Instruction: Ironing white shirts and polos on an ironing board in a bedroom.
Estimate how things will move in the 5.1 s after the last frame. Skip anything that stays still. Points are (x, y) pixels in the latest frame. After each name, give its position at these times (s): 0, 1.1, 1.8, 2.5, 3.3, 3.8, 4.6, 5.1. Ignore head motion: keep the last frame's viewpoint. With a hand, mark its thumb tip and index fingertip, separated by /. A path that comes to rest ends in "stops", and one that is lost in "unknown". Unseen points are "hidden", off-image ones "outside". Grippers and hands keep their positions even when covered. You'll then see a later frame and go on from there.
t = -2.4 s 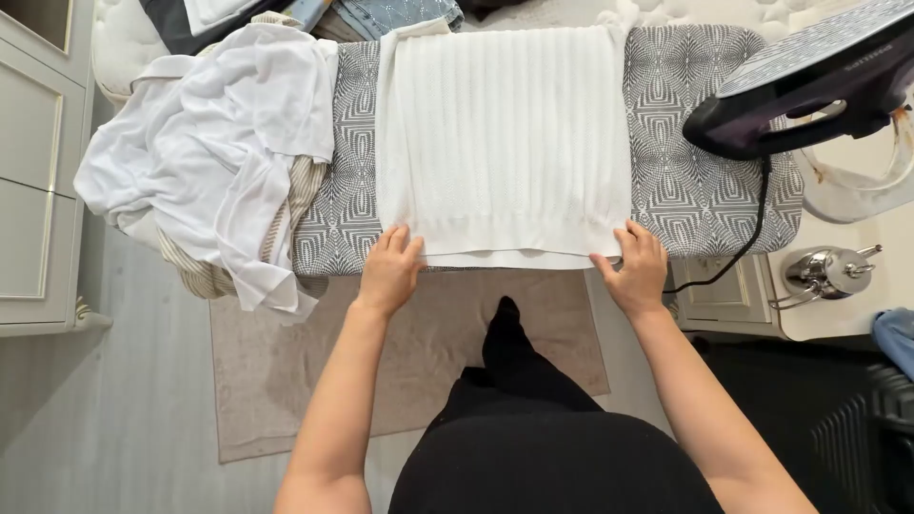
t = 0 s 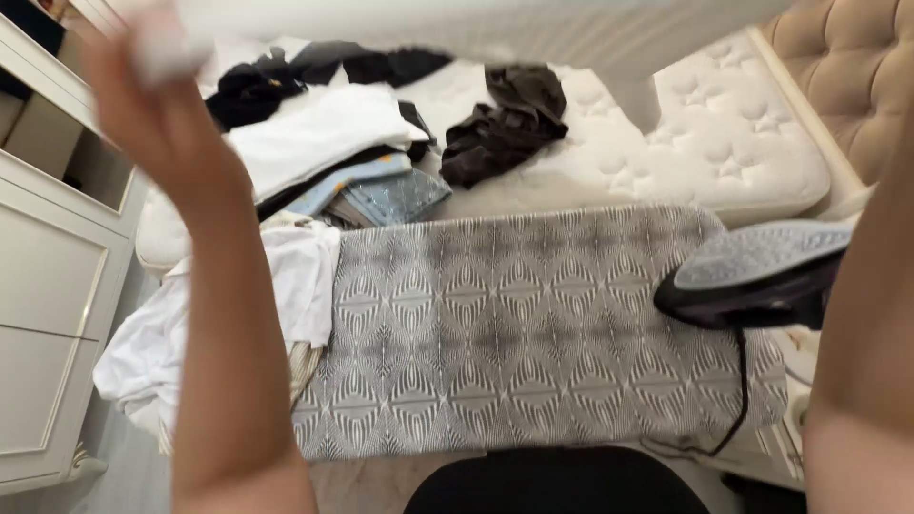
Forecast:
white ribbed polo shirt: (528, 26) (516, 322) (507, 287) stops
purple and black steam iron: (764, 278) (764, 278) (538, 283) (471, 279) (548, 345) (571, 302) (641, 267) (655, 334)
left hand: (169, 57)/(164, 30) (521, 441)/(535, 414) (471, 383)/(430, 362) (448, 387)/(402, 375) (436, 338)/(414, 316) (531, 342)/(497, 300) (561, 367)/(535, 318) (527, 356)/(512, 322)
right hand: (897, 145)/(884, 128) (756, 344)/(790, 326) (532, 248)/(541, 278) (445, 249)/(466, 267) (535, 312)/(547, 341) (579, 253)/(569, 280) (666, 218)/(645, 244) (678, 288)/(662, 317)

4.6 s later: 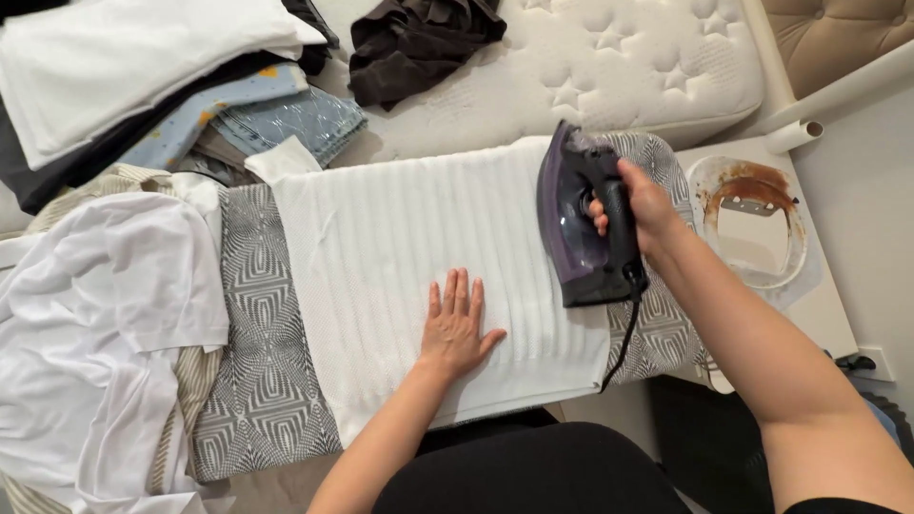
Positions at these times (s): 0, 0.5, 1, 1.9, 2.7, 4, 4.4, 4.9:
white ribbed polo shirt: (436, 257) (436, 257) (436, 257) (467, 250) (483, 243) (447, 266) stops
purple and black steam iron: (590, 217) (602, 295) (528, 374) (449, 423) (369, 295) (477, 243) (531, 262) (591, 220)
left hand: (505, 331)/(475, 279) (469, 323)/(450, 288) (368, 377)/(344, 349) (297, 269)/(285, 268) (296, 208)/(294, 216) (402, 250)/(372, 205) (402, 250)/(373, 205) (373, 252)/(337, 219)
right hand: (619, 159)/(595, 191) (628, 244)/(611, 277) (511, 367)/(529, 388) (444, 380)/(441, 424) (353, 240)/(350, 270) (491, 183)/(472, 210) (552, 206)/(531, 233) (619, 158)/(596, 189)

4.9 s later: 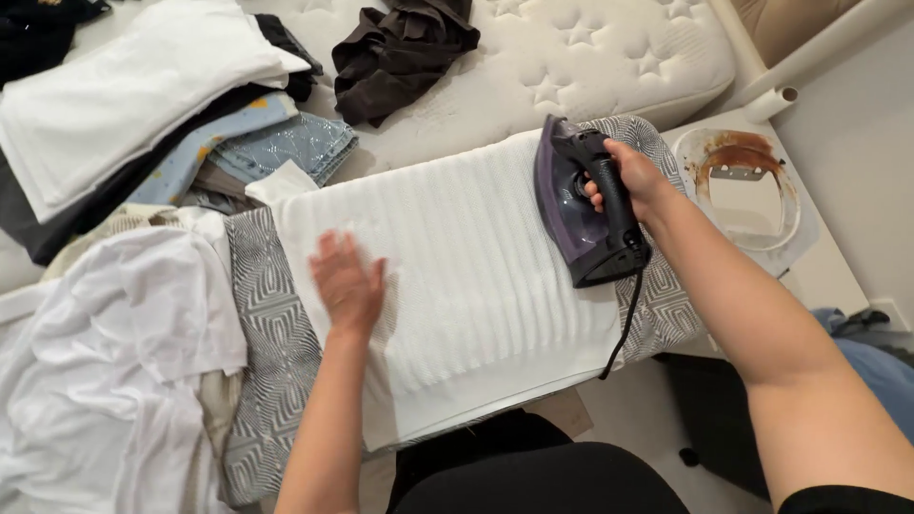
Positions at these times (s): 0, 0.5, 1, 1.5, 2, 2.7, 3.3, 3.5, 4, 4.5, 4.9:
white ribbed polo shirt: (457, 271) (430, 270) (455, 247) (443, 260) (454, 259) (485, 334) (478, 295) (478, 295) (478, 295) (478, 295) (479, 269)
purple and black steam iron: (590, 203) (517, 262) (528, 354) (676, 233) (681, 216) (681, 216) (681, 216) (682, 214) (716, 312) (407, 327) (384, 297)
left hand: (382, 259)/(345, 232) (346, 373)/(343, 387) (341, 380)/(339, 389) (350, 378)/(332, 385) (365, 394)/(349, 395) outside (403, 498)/(392, 492) (413, 433)/(403, 427) (335, 385)/(326, 379) (312, 281)/(307, 261) (313, 240)/(295, 222)
right hand: (609, 139)/(590, 171) (497, 213)/(502, 250) (502, 352)/(522, 364) (690, 194)/(685, 220) (613, 367)/(603, 348) (672, 511)/(670, 512) (735, 331)/(760, 321) (704, 225)/(741, 207) (792, 246)/(724, 278) (399, 272)/(384, 301) (372, 243)/(366, 268)

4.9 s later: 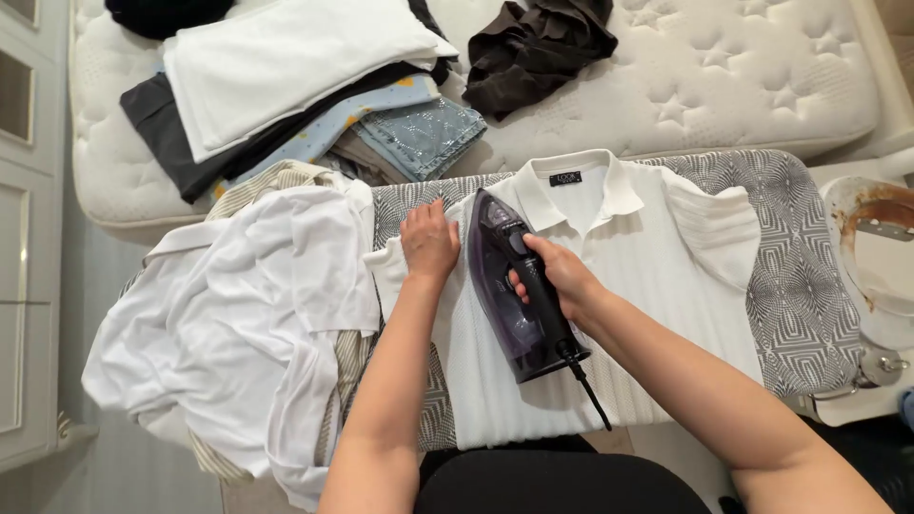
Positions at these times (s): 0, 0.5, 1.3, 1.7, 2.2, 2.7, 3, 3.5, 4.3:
white ribbed polo shirt: (607, 278) (623, 267) (575, 301) (589, 295) (583, 301) (573, 278) (595, 288) (584, 295) (575, 343)
purple and black steam iron: (521, 288) (558, 299) (655, 315) (683, 274) (724, 316) (781, 409) (807, 405) (840, 396) (866, 340)
left hand: (453, 221)/(441, 201) (451, 216)/(441, 220) (588, 232)/(597, 211) (601, 216)/(593, 211) (587, 214)/(583, 210) (736, 234)/(750, 183) (626, 159)/(636, 135) (647, 199)/(637, 191) (688, 248)/(687, 242)
right hand: (527, 235)/(515, 258) (574, 245)/(555, 265) (681, 268)/(661, 289) (709, 225)/(680, 244) (745, 275)/(725, 293) (807, 390)/(788, 404) (824, 377)/(804, 388) (860, 376)/(839, 391) (912, 320)/(871, 336)

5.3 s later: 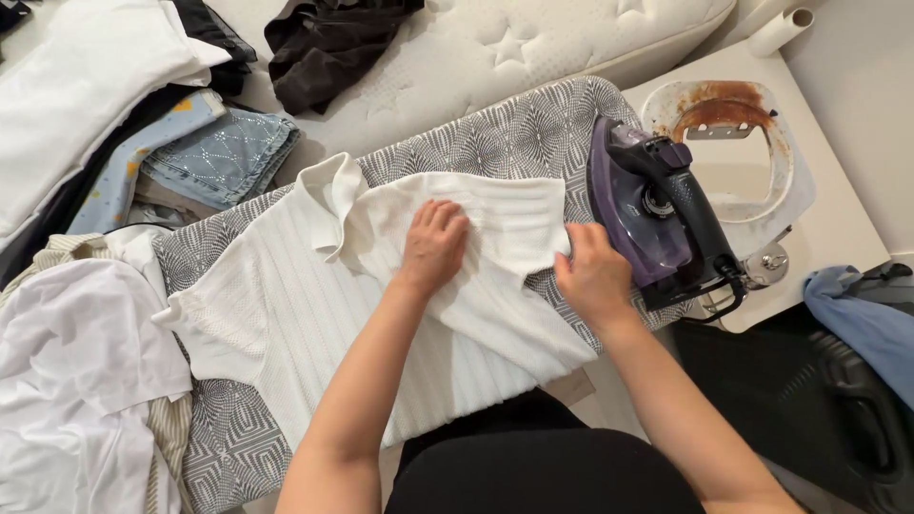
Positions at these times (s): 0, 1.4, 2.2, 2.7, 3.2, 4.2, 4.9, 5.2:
white ribbed polo shirt: (414, 336) (412, 311) (417, 308) (409, 304) (378, 309) (407, 330) (360, 319) (355, 309)
purple and black steam iron: (660, 214) (539, 211) (541, 206) (544, 210) (627, 224) (572, 260) (656, 278) (644, 254)
left hand: (462, 232)/(464, 221) (403, 183)/(396, 186) (403, 181)/(396, 183) (403, 182)/(397, 184) (515, 290)/(534, 274) (417, 234)/(424, 221) (522, 176)/(528, 174) (499, 185)/(501, 177)
right hand: (555, 253)/(564, 228) (554, 210)/(557, 197) (534, 157)/(559, 195) (529, 179)/(561, 201) (632, 194)/(651, 220) (567, 238)/(592, 256) (662, 256)/(676, 286) (644, 239)/(665, 259)

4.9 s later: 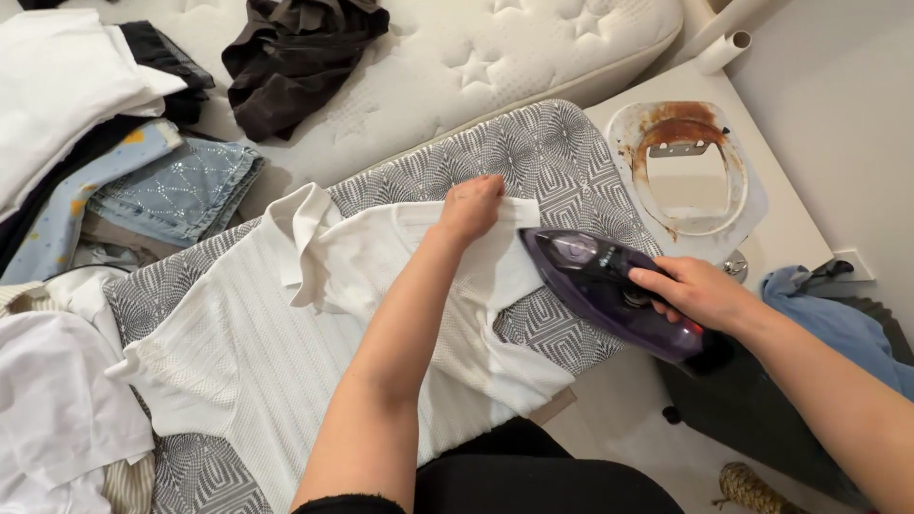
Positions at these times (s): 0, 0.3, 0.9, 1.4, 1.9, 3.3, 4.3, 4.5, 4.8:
white ribbed polo shirt: (336, 350) (330, 340) (320, 334) (375, 341) (383, 355) (387, 348) stops
purple and black steam iron: (628, 296) (616, 272) (600, 249) (625, 253) (626, 232) stops
left hand: (493, 197)/(499, 195) (471, 207)/(472, 199) (458, 207)/(450, 202) (402, 226)/(408, 217) (421, 259)/(409, 257) (409, 210)/(417, 200) (406, 199)/(404, 200) stops
right hand: (632, 273)/(647, 300) (614, 257)/(635, 275) (595, 228)/(615, 247) (622, 223)/(634, 243) (569, 223)/(577, 207) (449, 209)/(446, 201) (465, 212)/(468, 201) (467, 210)/(470, 205) (472, 179)/(477, 177)

